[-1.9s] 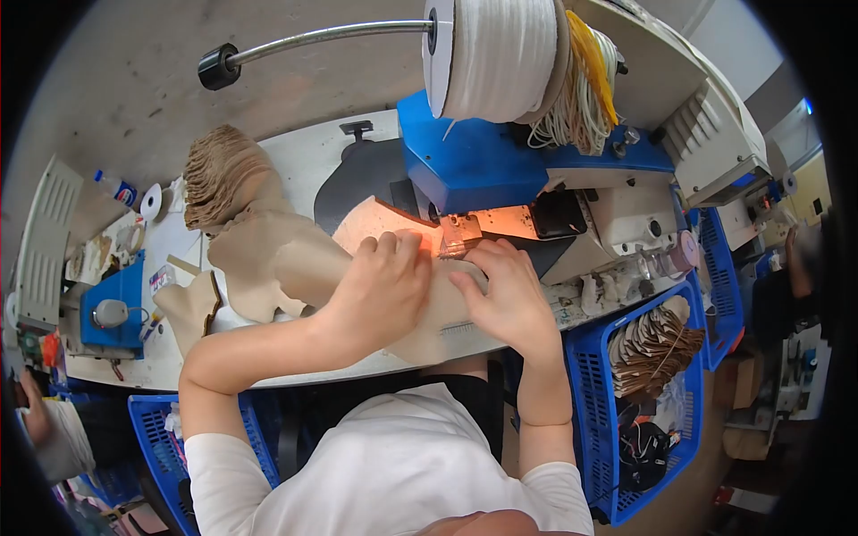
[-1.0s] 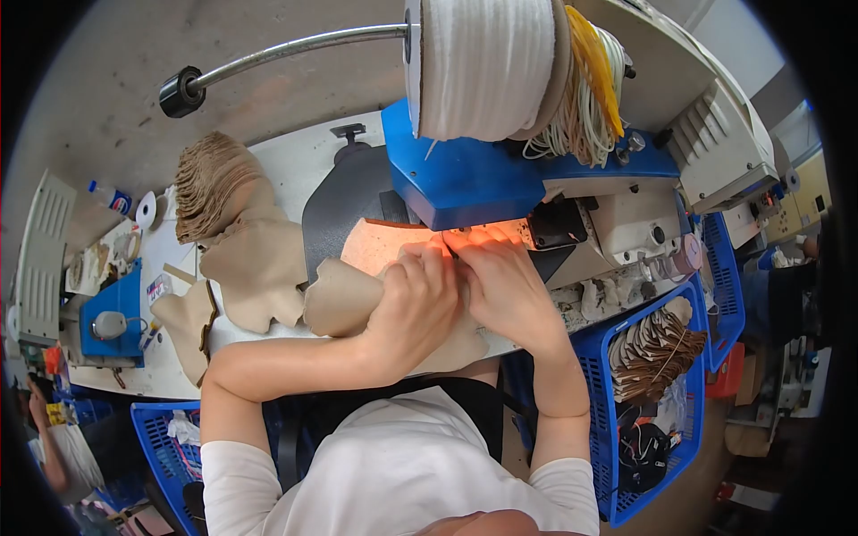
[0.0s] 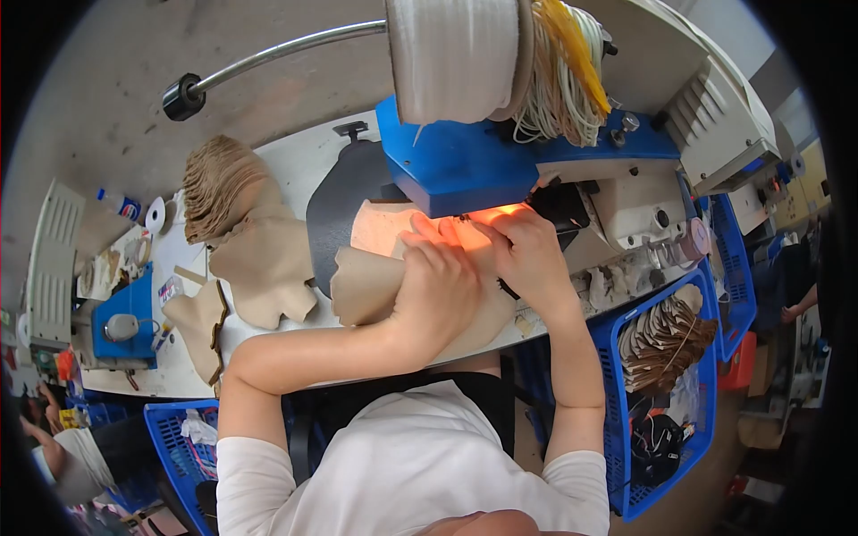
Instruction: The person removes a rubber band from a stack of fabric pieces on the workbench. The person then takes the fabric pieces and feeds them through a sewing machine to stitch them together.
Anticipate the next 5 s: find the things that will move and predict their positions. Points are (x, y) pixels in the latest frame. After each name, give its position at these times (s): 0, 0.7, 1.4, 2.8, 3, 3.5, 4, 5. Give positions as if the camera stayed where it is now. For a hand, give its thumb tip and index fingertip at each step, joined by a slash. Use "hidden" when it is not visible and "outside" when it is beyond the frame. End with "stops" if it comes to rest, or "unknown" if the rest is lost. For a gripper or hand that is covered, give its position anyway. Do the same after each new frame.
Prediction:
beige and brown fabric piece: (413, 272) (378, 224) (356, 188) (372, 275) (384, 275) (394, 260) (373, 202) (350, 258)
left hand: (444, 273)/(435, 239) (431, 259)/(440, 237) (389, 230)/(415, 223) (438, 263)/(421, 254) (454, 263)/(435, 249) (453, 268)/(441, 247) (407, 243)/(423, 221) (426, 280)/(427, 254)
right hand: (490, 228)/(479, 217) (471, 233)/(461, 225) (486, 256)/(476, 246) (475, 259)/(478, 252) (480, 248)/(488, 244) (481, 228)/(475, 215) (463, 247)/(450, 238) (447, 263)/(460, 260)

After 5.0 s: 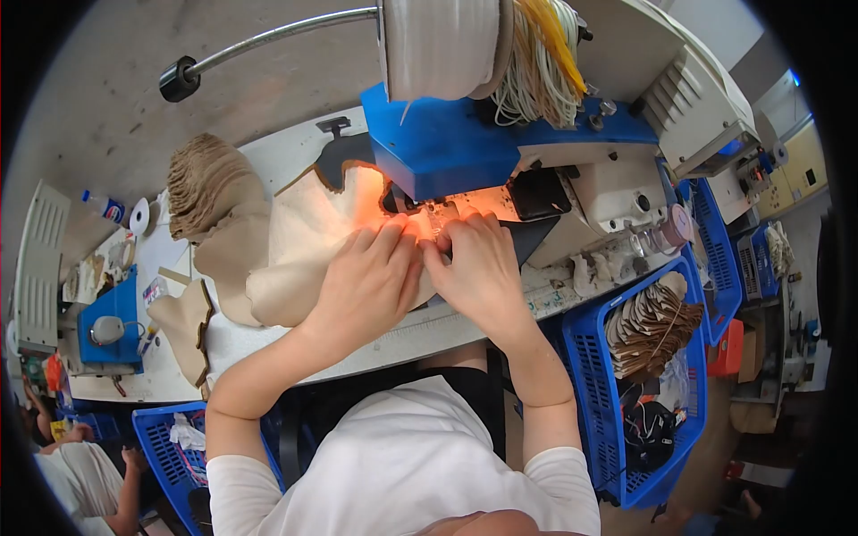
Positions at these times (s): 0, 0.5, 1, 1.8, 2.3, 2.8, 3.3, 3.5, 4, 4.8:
beige and brown fabric piece: (335, 245) (334, 239) (337, 234) (323, 194) (292, 229) (242, 273) (145, 305) (181, 324) stops
beige and brown fabric piece: (236, 264) (236, 264) (236, 264) (236, 264) (236, 264) (236, 264) (236, 264) (236, 264) (246, 271) (213, 301)
left hand: (412, 265)/(412, 238) (414, 260)/(415, 236) (423, 252)/(419, 222) (365, 216)/(370, 188) (367, 252)/(347, 231) (207, 258)/(219, 240) (163, 327)/(159, 310) (203, 333)/(199, 323) (290, 312)/(283, 308) (148, 284)/(160, 280)
right hand: (432, 248)/(445, 245) (431, 238)/(429, 217) (436, 225)/(435, 208) (431, 234)/(426, 218) (429, 236)/(424, 219) (430, 236)/(424, 218) (428, 234)/(423, 216) (428, 234)/(421, 215) (431, 233)/(423, 218) (274, 326)/(270, 304)

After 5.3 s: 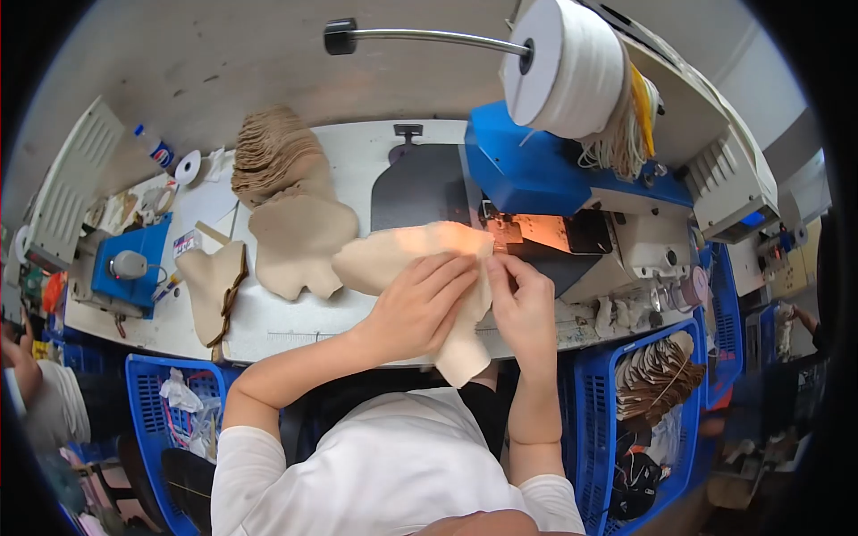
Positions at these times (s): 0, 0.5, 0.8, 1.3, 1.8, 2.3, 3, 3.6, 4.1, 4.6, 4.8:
beige and brown fabric piece: (426, 275) (436, 267) (432, 265) (418, 245) (409, 216) (436, 269) (450, 267) (455, 269) (458, 268) (460, 256) (452, 246)
left hand: (458, 299)/(475, 275) (472, 291)/(486, 253) (470, 278)/(481, 245) (456, 252)/(455, 242) (441, 214)/(457, 191) (464, 276)/(465, 248) (483, 268)/(480, 232) (492, 263)/(481, 238) (491, 264)/(476, 240) (479, 258)/(474, 243) (484, 268)/(486, 257)
right hand: (491, 263)/(490, 261) (501, 254)/(501, 234) (502, 242)/(502, 224) (497, 242)/(497, 233) (497, 243)/(496, 235) (505, 269)/(509, 255) (514, 255)/(504, 230) (517, 247)/(508, 226) (523, 242)/(519, 237) (529, 232)/(526, 224) (527, 233)/(525, 225)

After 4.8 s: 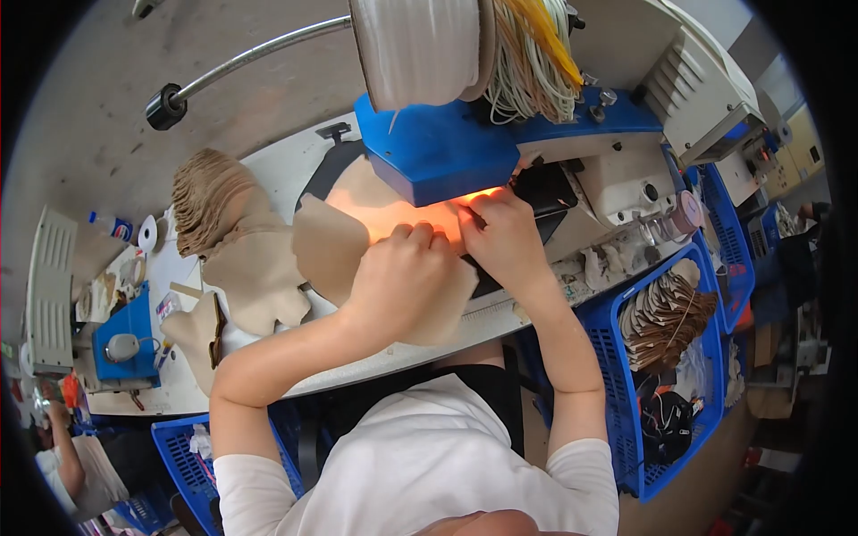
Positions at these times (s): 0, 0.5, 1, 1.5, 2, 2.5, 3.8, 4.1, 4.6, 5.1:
beige and brown fabric piece: (386, 252) (348, 187) (340, 186) (338, 234) (350, 257) (381, 254) (335, 251) (337, 256) (338, 253) (336, 238)
left hand: (426, 266)/(425, 254) (397, 230)/(404, 218) (377, 223)/(404, 214) (385, 244)/(398, 214) (417, 252)/(403, 233) (443, 246)/(432, 235) (401, 270)/(406, 246) (417, 266)/(419, 246) (421, 263)/(420, 243) (419, 247)/(416, 227)
right hand: (466, 213)/(461, 204) (457, 227)/(452, 219) (472, 237)/(465, 229) (469, 239)/(462, 232) (465, 239)/(464, 233) (465, 216)/(463, 209) (428, 246)/(438, 235) (437, 249)/(449, 244) (437, 238)/(435, 213) (437, 233)/(437, 214)

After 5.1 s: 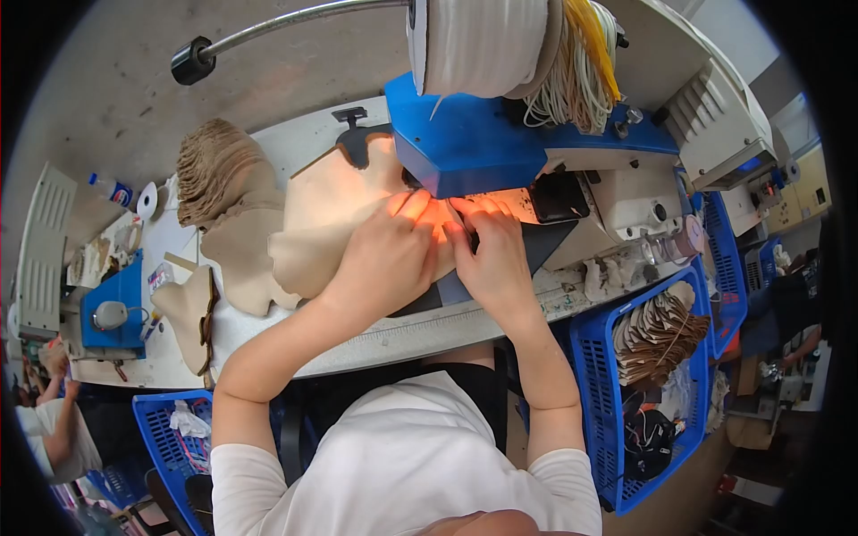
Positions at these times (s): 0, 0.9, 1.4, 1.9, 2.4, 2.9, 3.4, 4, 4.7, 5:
beige and brown fabric piece: (349, 221) (317, 225) (325, 250) (333, 252) (222, 254) (87, 347) (184, 305) (115, 328) (182, 311) (182, 307)
left hand: (432, 240)/(431, 219) (366, 279)/(384, 239) (388, 281)/(373, 255) (335, 258)/(341, 242) (168, 270)/(189, 246) (72, 373)/(70, 366) (190, 316)/(189, 304) (102, 334)/(103, 333) (208, 304)/(203, 288) (286, 299)/(282, 279)
right hand: (452, 227)/(453, 208) (445, 236)/(444, 220) (375, 298)/(384, 286) unknown

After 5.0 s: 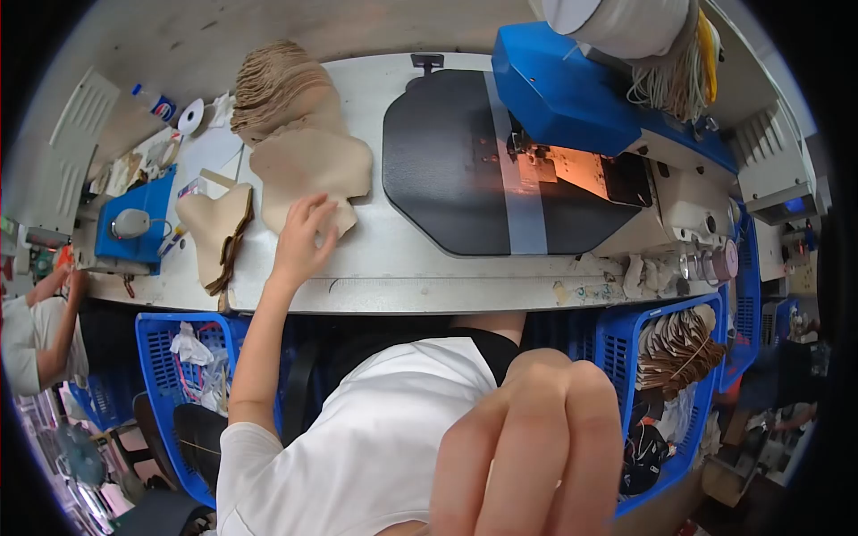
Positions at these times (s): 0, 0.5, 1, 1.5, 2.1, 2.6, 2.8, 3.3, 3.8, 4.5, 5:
beige and brown fabric piece: (311, 174) (310, 176) (257, 144) (452, 208) (453, 205) (453, 199) (449, 196) (433, 151) (431, 162) (471, 203) (478, 203)
left hand: (331, 227)/(332, 205) (324, 214)/(326, 211) (195, 143)/(214, 135) (453, 266)/(473, 259) (487, 231)/(503, 194) (497, 213)/(503, 186) (495, 209)/(501, 185) (472, 157)/(503, 143) (468, 168)/(481, 133) (505, 215)/(499, 194) (513, 211)/(504, 189)
right hand: (555, 534)/outside (350, 292)/(337, 284) (335, 246)/(326, 227) (501, 197)/(509, 207) (527, 195)/(529, 174) (528, 176)/(534, 159) (530, 177)/(533, 160) (524, 195)/(521, 169) (521, 192)/(527, 199) (547, 205)/(540, 187) (548, 199)/(536, 168)

